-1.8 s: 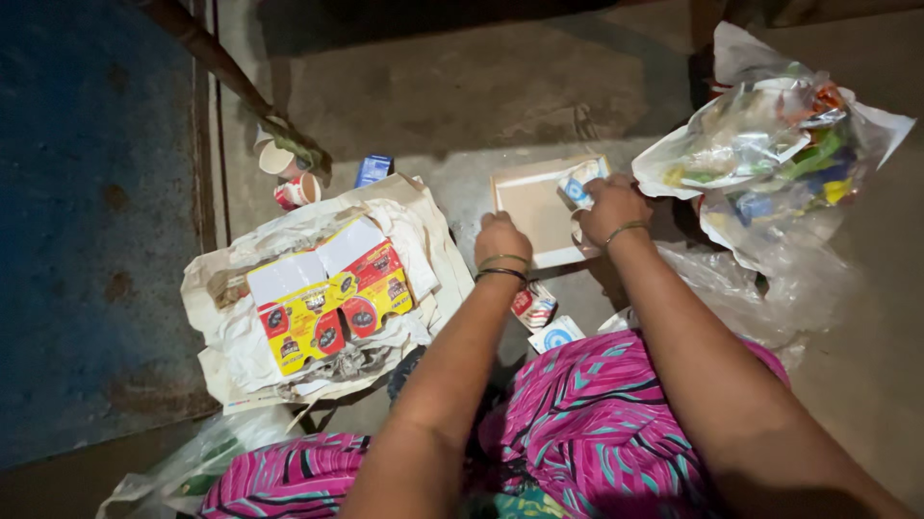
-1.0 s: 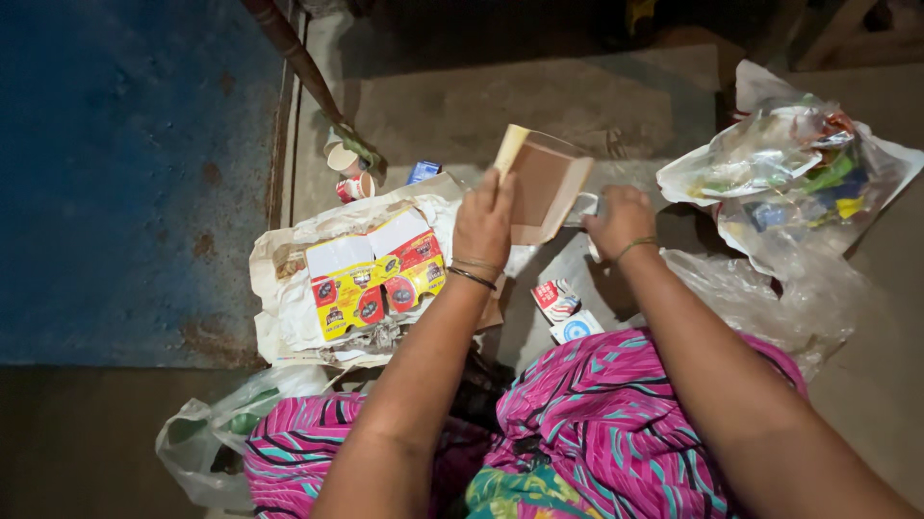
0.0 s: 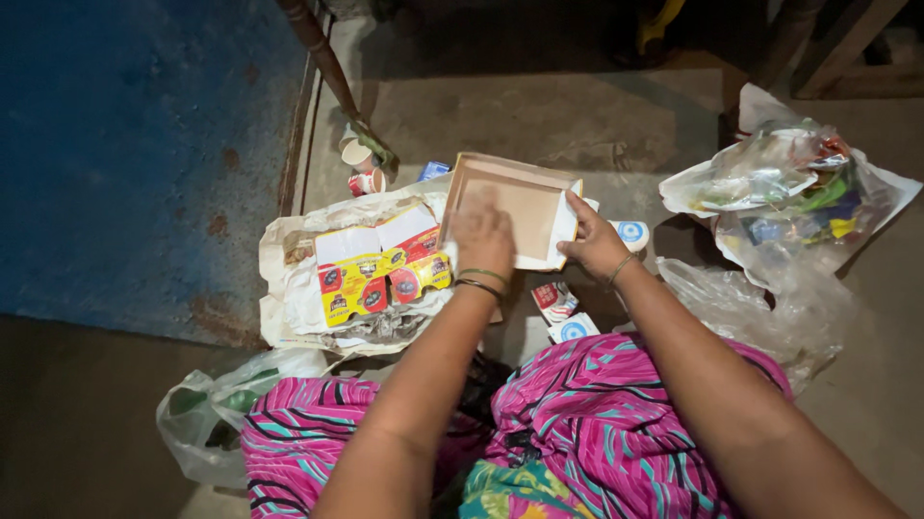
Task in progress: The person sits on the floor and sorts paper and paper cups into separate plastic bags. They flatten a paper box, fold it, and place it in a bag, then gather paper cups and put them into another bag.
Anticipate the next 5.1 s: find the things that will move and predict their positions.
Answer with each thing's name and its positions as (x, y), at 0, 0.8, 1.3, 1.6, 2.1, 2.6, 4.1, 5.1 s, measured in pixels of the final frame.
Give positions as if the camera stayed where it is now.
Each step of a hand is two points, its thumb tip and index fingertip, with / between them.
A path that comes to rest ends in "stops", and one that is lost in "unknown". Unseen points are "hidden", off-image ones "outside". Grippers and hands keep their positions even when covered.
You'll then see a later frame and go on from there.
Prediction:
shallow cardboard box: (513, 212) (528, 203) (557, 214) (535, 223) (541, 211) (527, 211) (556, 213) (577, 234)
left hand: (504, 234)/(502, 214) (557, 222)/(553, 218) (552, 203)/(554, 194) (535, 210)/(532, 199) (540, 192)/(553, 192) (580, 230)/(568, 233) (515, 264)/(506, 215) (551, 286)/(541, 219)
right hand: (560, 249)/(569, 194) (550, 244)/(572, 192) (592, 208)/(571, 207) (578, 225)/(560, 220) (563, 236)/(551, 239) (603, 208)/(565, 223) (605, 208)/(592, 223) (562, 227)/(557, 224)

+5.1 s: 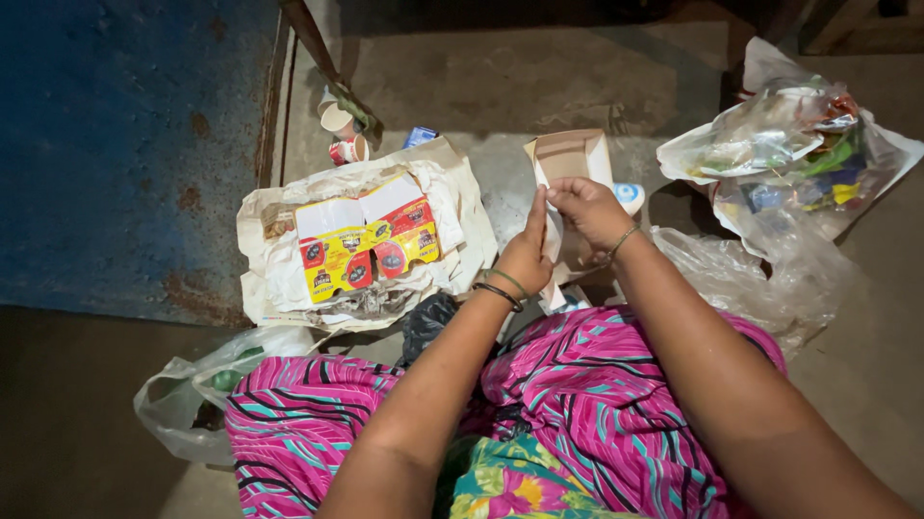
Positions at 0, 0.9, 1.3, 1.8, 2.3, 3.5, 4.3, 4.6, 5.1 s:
shallow cardboard box: (570, 202) (582, 176) (579, 189) (585, 207) (580, 204) (548, 203) (544, 227) (542, 226) (548, 241)
left hand: (543, 257)/(533, 186) (535, 201)/(512, 190) (501, 200)/(501, 199) (509, 205)/(504, 210) (519, 193)/(507, 166) (506, 203)/(507, 190) (532, 207)/(529, 179) (519, 217)/(537, 190) (521, 220)/(542, 192)
right hand: (554, 194)/(549, 191) (551, 210)/(551, 203) (528, 218)/(532, 210) (525, 224)/(531, 223) (515, 219)/(529, 208) (562, 172)/(548, 170) (534, 209)/(549, 166) (545, 191)/(559, 160) (570, 173)/(576, 148)

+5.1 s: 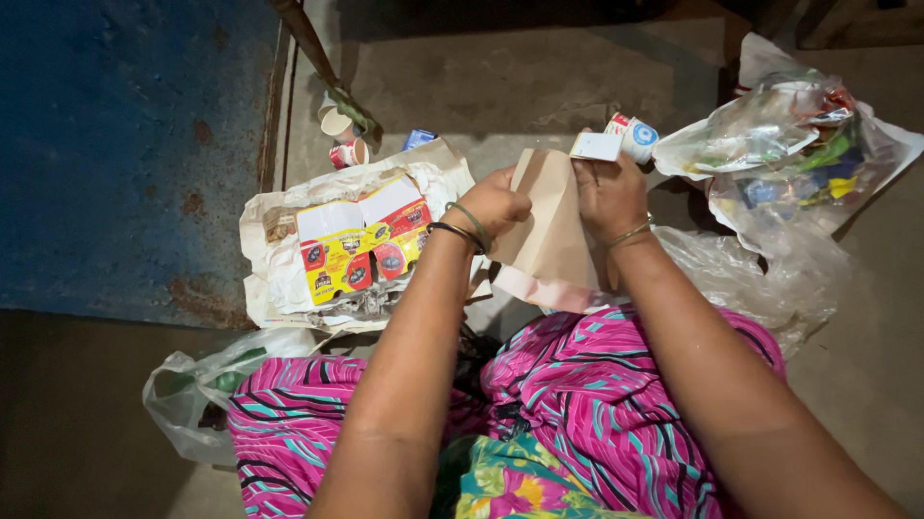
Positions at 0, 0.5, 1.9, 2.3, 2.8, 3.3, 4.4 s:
shallow cardboard box: (554, 231) (552, 233) (378, 190) (331, 213) (345, 220) (361, 230) (367, 222)
left hand: (527, 210)/(548, 182) (515, 204)/(538, 186) (326, 237)/(318, 198) (318, 261)/(297, 232) (316, 228)/(316, 217) (346, 283)/(336, 206) (357, 260)/(344, 203)
right hand: (577, 162)/(583, 136) (628, 130)/(620, 142) (384, 135)/(401, 117) (320, 191)/(300, 164) (351, 263)/(353, 189) (366, 269)/(372, 198) (374, 262)/(373, 198)

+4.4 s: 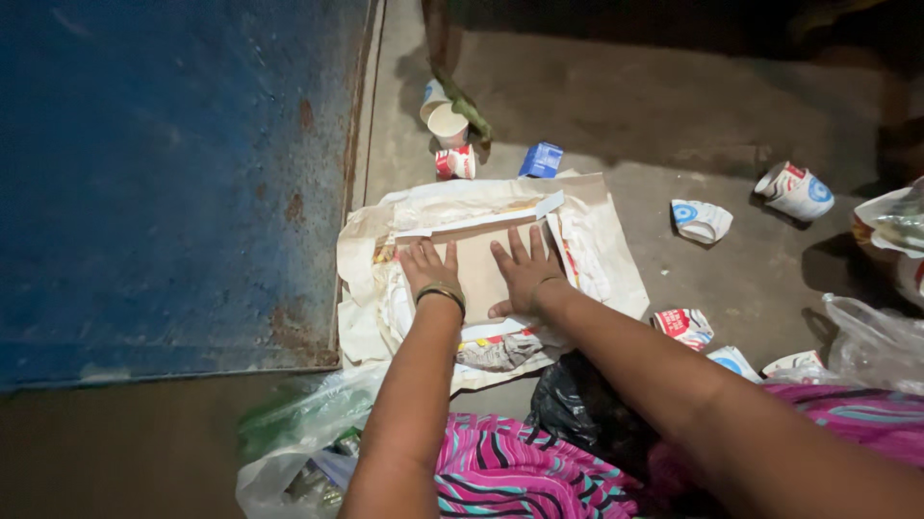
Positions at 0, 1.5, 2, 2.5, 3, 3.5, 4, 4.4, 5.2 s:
shallow cardboard box: (481, 267) (478, 256) (469, 269) (471, 267) (483, 269) (488, 267) (479, 275) (512, 270) (512, 270)
small blue carton: (541, 160) (541, 160) (515, 172) (664, 152) (691, 243) stops
squashed red paper cup: (681, 327) (681, 327) (681, 327) (681, 327) (681, 327) (691, 300) (710, 296) stops
flattened white cup with blue circle: (732, 363) (732, 363) (732, 363) (732, 363) (732, 363) (725, 306) (716, 306) (716, 306) (681, 286)
left hand: (457, 306)/(449, 239) (525, 336)/(488, 265) (525, 341)/(484, 272) (531, 335)/(488, 266) (529, 326)/(499, 262) (532, 305)/(517, 267) (549, 298)/(534, 260) (586, 303)/(578, 273) (695, 347)/(704, 307)
right hand: (493, 318)/(494, 241) (499, 255)/(496, 249) (542, 179)/(522, 164) (671, 160)/(666, 161) (717, 304)/(742, 285) (702, 300)/(757, 250) (746, 336)/(753, 321) (867, 319)/(849, 285) (832, 454)/(847, 409)

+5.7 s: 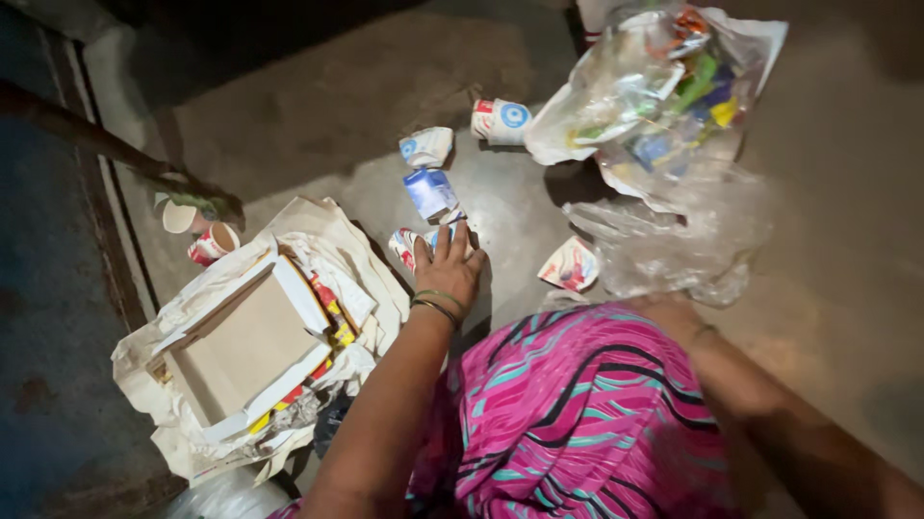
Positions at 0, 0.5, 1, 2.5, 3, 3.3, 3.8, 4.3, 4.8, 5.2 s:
shallow cardboard box: (243, 346) (243, 346) (243, 346) (252, 373) (251, 365) (281, 330) (254, 335) (207, 330) (192, 352) (180, 339)
stack of crumpled paper sheets: (260, 346) (260, 346) (260, 346) (257, 370) (267, 352) (291, 325) (236, 354) (237, 342) (229, 348) (214, 355)
crushed cup with red stripes: (570, 265) (572, 266) (499, 186) (511, 181) stops
left hand: (473, 270)/(480, 250) (466, 267)/(460, 261) (443, 316)/(440, 301) (365, 412)/(326, 333) (375, 392)/(333, 325) (368, 358)/(347, 318) (375, 382)/(343, 326) (355, 323)/(321, 294) (351, 404)/(340, 385) (297, 332)/(241, 332)
right hand: (632, 347)/(623, 323) (592, 283)/(551, 241) (508, 237)/(483, 209) (399, 318)/(389, 301) (417, 282)/(422, 282) (431, 272)/(436, 269) (357, 339)/(347, 291) (300, 365)/(300, 329) (313, 348)/(314, 310) (317, 363)/(306, 322)

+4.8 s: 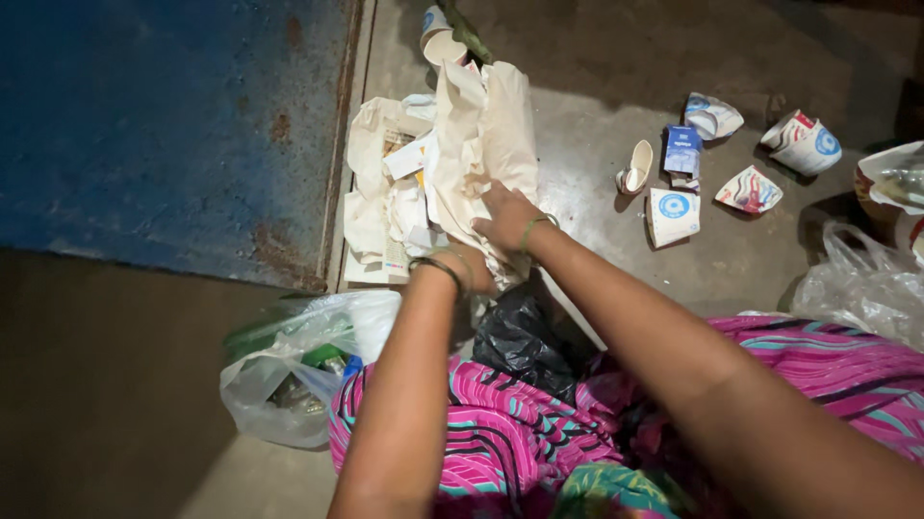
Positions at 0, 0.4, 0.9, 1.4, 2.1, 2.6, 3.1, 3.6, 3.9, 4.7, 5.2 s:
shallow cardboard box: (411, 156) (423, 136) (506, 169) (529, 176) (507, 157) hidden hidden hidden hidden hidden hidden
stack of crumpled paper sheets: (448, 173) (441, 169) (497, 181) (513, 184) (506, 175) (510, 172) (515, 181) (516, 182) (517, 187) (495, 155) (484, 154)
left hand: (488, 292)/(473, 271) (493, 199)/(428, 169) (506, 232)/(530, 185) (522, 257)/(530, 226) (514, 213)/(517, 171) (500, 257)/(501, 185) (501, 265)/(508, 187) (487, 251)/(497, 192) (471, 247)/(492, 205) (465, 203)/(476, 168) (440, 173)/(447, 159)
right hand: (473, 224)/(484, 192) (477, 238)/(482, 197) (545, 249)/(535, 213) (559, 255)/(557, 228) (540, 218)/(528, 185) (548, 230)/(521, 182) (547, 230)/(530, 201) (545, 252)/(507, 173) (545, 243)/(518, 188) (532, 191)/(504, 158) (509, 161)/(490, 120)

